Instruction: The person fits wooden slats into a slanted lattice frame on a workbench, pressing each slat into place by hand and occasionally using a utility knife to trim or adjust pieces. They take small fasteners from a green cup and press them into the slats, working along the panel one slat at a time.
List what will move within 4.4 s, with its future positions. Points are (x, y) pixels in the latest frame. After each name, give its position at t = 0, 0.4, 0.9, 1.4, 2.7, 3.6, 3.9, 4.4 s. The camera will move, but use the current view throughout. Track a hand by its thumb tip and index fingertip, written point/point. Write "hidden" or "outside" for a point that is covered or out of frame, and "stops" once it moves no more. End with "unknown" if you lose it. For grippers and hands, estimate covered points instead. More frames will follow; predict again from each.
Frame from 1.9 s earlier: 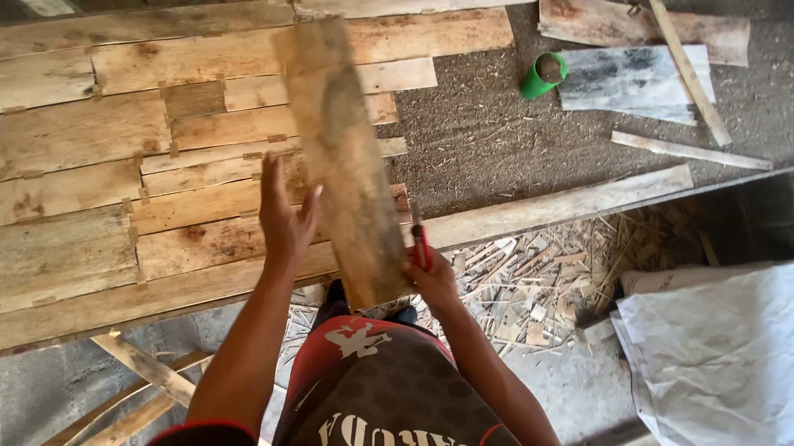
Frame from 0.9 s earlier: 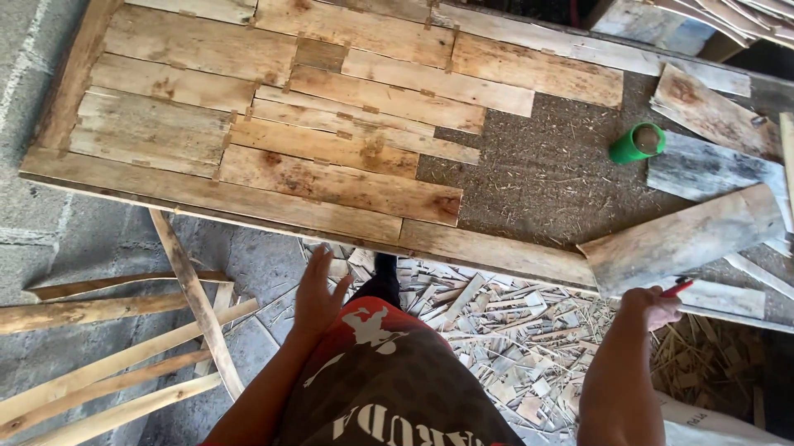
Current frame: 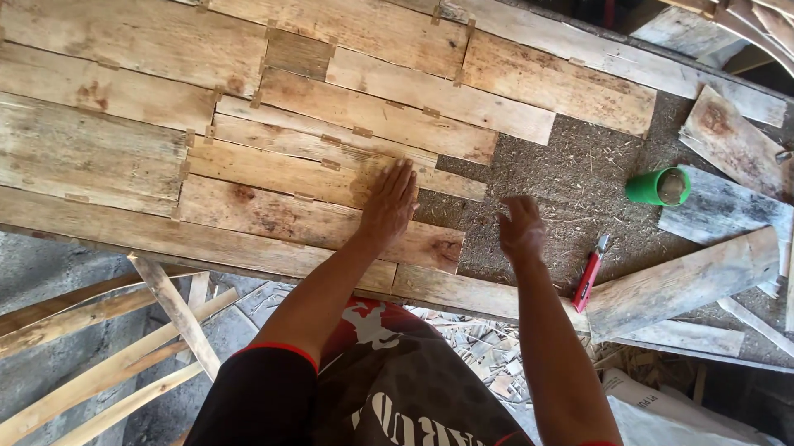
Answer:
small pale veneer offcut: (455, 186) (455, 186) (454, 186) (447, 183) (489, 203) stops
left hand: (417, 204)/(413, 171) (419, 205)/(415, 172) (420, 205)/(415, 172) (419, 204)/(417, 171) (419, 192)/(408, 157) stops
right hand: (496, 216)/(501, 202) (468, 203)/(479, 181) (467, 203)/(475, 182) (459, 180)/(473, 191) (453, 177)/(449, 171) (436, 167)/(440, 166) (434, 168)/(438, 167) (429, 162)/(438, 167)

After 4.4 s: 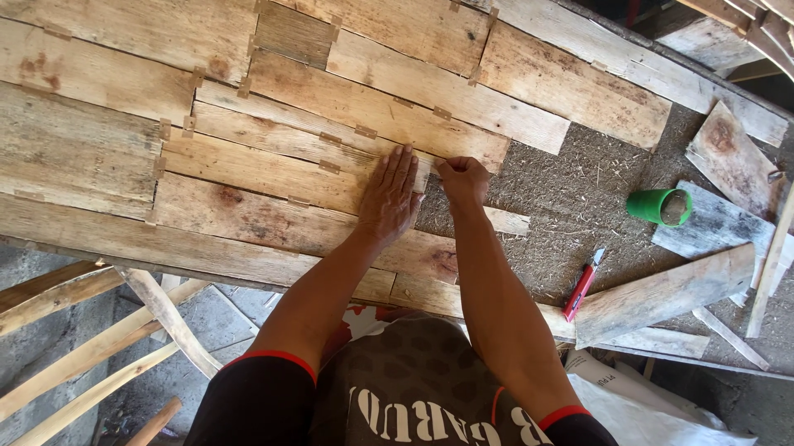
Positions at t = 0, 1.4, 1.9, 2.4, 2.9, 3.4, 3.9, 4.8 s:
right hand: (437, 161)/(445, 166) (445, 157)/(440, 163) (443, 159)/(438, 164) (443, 162)/(451, 164) (439, 174)/(448, 175) (436, 174)/(446, 175) (450, 166)/(451, 168) (453, 165)/(451, 170)

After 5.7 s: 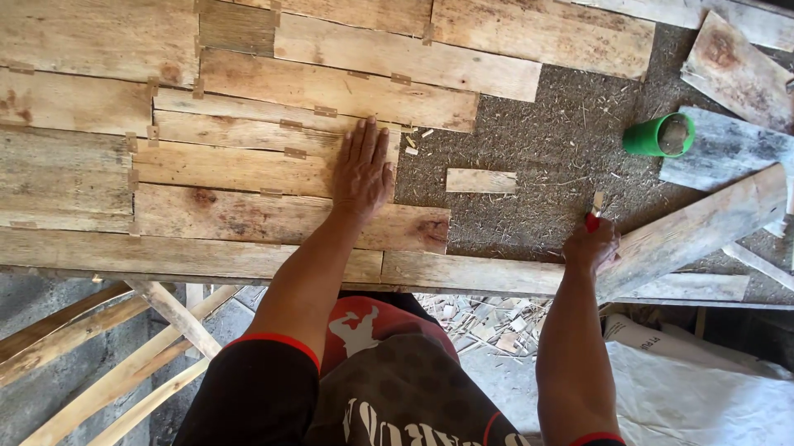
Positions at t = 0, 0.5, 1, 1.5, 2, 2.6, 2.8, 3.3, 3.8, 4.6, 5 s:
red utility knife: (594, 219) (457, 190) (401, 160) (390, 159) (388, 159) (394, 171) (404, 180) (503, 186) (511, 179) stops
right hand: (580, 227)/(599, 225) (445, 193)/(452, 165) (413, 169)/(411, 159) (407, 171)/(407, 159) (402, 177)/(403, 158) (411, 179)/(406, 167) (418, 186)/(410, 174) (491, 173)/(498, 144) (410, 161)/(402, 141) (407, 163)/(399, 157) (413, 156)/(409, 156)

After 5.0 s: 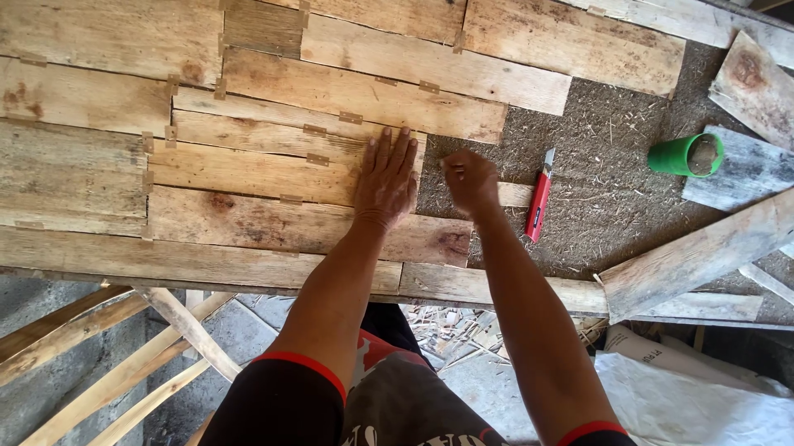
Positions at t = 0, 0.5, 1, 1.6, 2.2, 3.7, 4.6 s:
red utility knife: (540, 198) (540, 198) (540, 198) (540, 198) (540, 198) (540, 198) (590, 174)
small pale veneer offcut: (512, 195) (512, 195) (512, 195) (512, 195) (512, 195) (512, 195) (556, 175)
left hand: (415, 171)/(412, 136) (422, 174)/(421, 136) (427, 169)/(427, 135) (430, 212)/(437, 182) (410, 274)/(414, 233) (394, 251)/(413, 232) (492, 177)/(498, 165)
right hand: (445, 167)/(440, 168) (475, 312)/(475, 313) (509, 353)/(521, 343) (483, 272)/(485, 267) (486, 245)/(489, 250) (485, 243)/(491, 245) (529, 186)/(548, 178)

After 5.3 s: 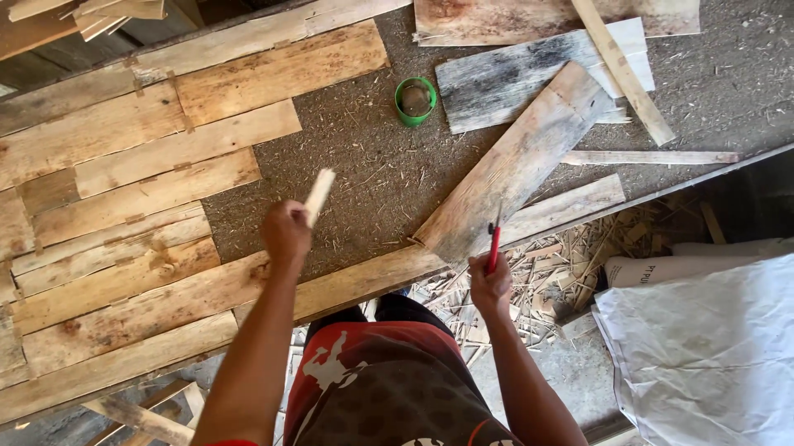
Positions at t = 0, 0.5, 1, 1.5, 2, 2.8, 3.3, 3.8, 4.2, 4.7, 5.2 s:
wide tan-grey veneer sheet: (515, 165) (515, 165) (515, 165) (515, 165) (529, 179) (692, 105) (711, 87) (733, 65) (736, 70) (721, 72) (721, 72)
red utility knife: (494, 244) (487, 251) (518, 273) (540, 208) (549, 203) (694, 131) (734, 115) (743, 115) (756, 111) (725, 87) (596, 98)
small pale veneer offcut: (318, 197) (444, 267) (489, 278) (519, 217) (530, 207) (681, 121) (721, 97) (750, 85) (753, 80) (703, 72) (703, 72)
wide pale veneer sheet with black stains: (533, 77) (533, 77) (533, 77) (533, 77) (533, 77) (533, 77) (533, 77) (568, 73) (562, 25) (496, 3) (395, 126)
long narrow wooden strip: (620, 64) (620, 64) (620, 64) (620, 64) (620, 64) (620, 64) (620, 64) (620, 64) outside outside outside
left hand: (300, 211)/(302, 212) (433, 256)/(431, 255) (417, 249)/(421, 253) (419, 242)/(420, 250) (427, 249)/(432, 253) (458, 200)/(457, 204) (467, 143)/(451, 142) (496, 106)/(494, 110) (490, 27)/(487, 39) (329, 81)/(335, 80) (263, 214)/(263, 210)
right hand: (476, 258)/(480, 265) (449, 263)/(460, 266) (494, 282)/(498, 275) (515, 228)/(517, 225) (526, 218)/(525, 215) (660, 140)/(662, 147) (702, 114)/(697, 112) (730, 106)/(722, 97) (724, 99)/(723, 92) (691, 105)/(698, 100) (505, 113)/(509, 102)

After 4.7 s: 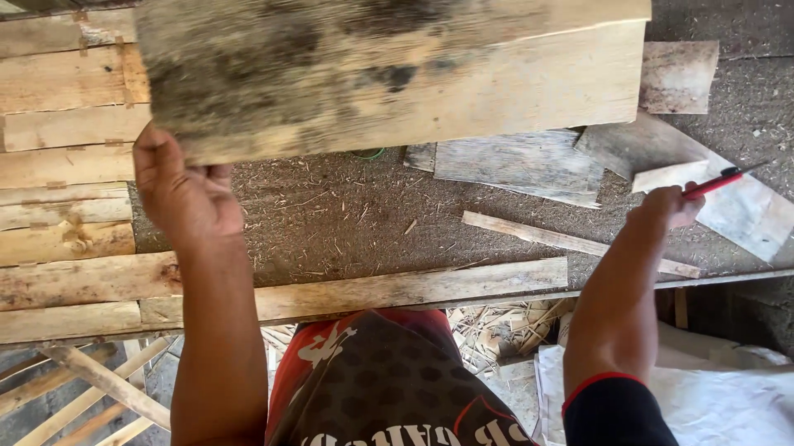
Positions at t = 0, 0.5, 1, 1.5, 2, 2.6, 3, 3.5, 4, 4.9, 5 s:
red utility knife: (716, 183) (566, 160) (426, 138) (476, 122) (479, 130) (483, 141) stops
wide pale veneer sheet with black stains: (395, 68) (300, 162) (336, 221) (347, 218) (345, 205) (331, 186) (336, 173) (383, 173) (572, 143) (565, 153) (565, 153)
long narrow wooden strip: (592, 98) (575, 74) (575, 74) (575, 74) (575, 74) (575, 74) (575, 74) (575, 74) hidden hidden hidden
left hand: (157, 133)/(167, 132) (120, 235)/(121, 231) (163, 259)/(165, 253) (174, 253)/(179, 250) (177, 241)/(180, 242) (220, 211)/(221, 204) (243, 189)/(247, 191) (284, 182)/(285, 197) (308, 242)/(286, 214) (305, 242)/(299, 205) (309, 243)/(301, 204)
right hand: (676, 190)/(686, 186) (455, 156)/(467, 143) (445, 156)/(453, 140) (474, 140)/(488, 123) (493, 151)/(487, 150) (442, 216)/(435, 205) (449, 218)/(441, 207) (482, 234)/(480, 220) (558, 233)/(554, 216) unknown

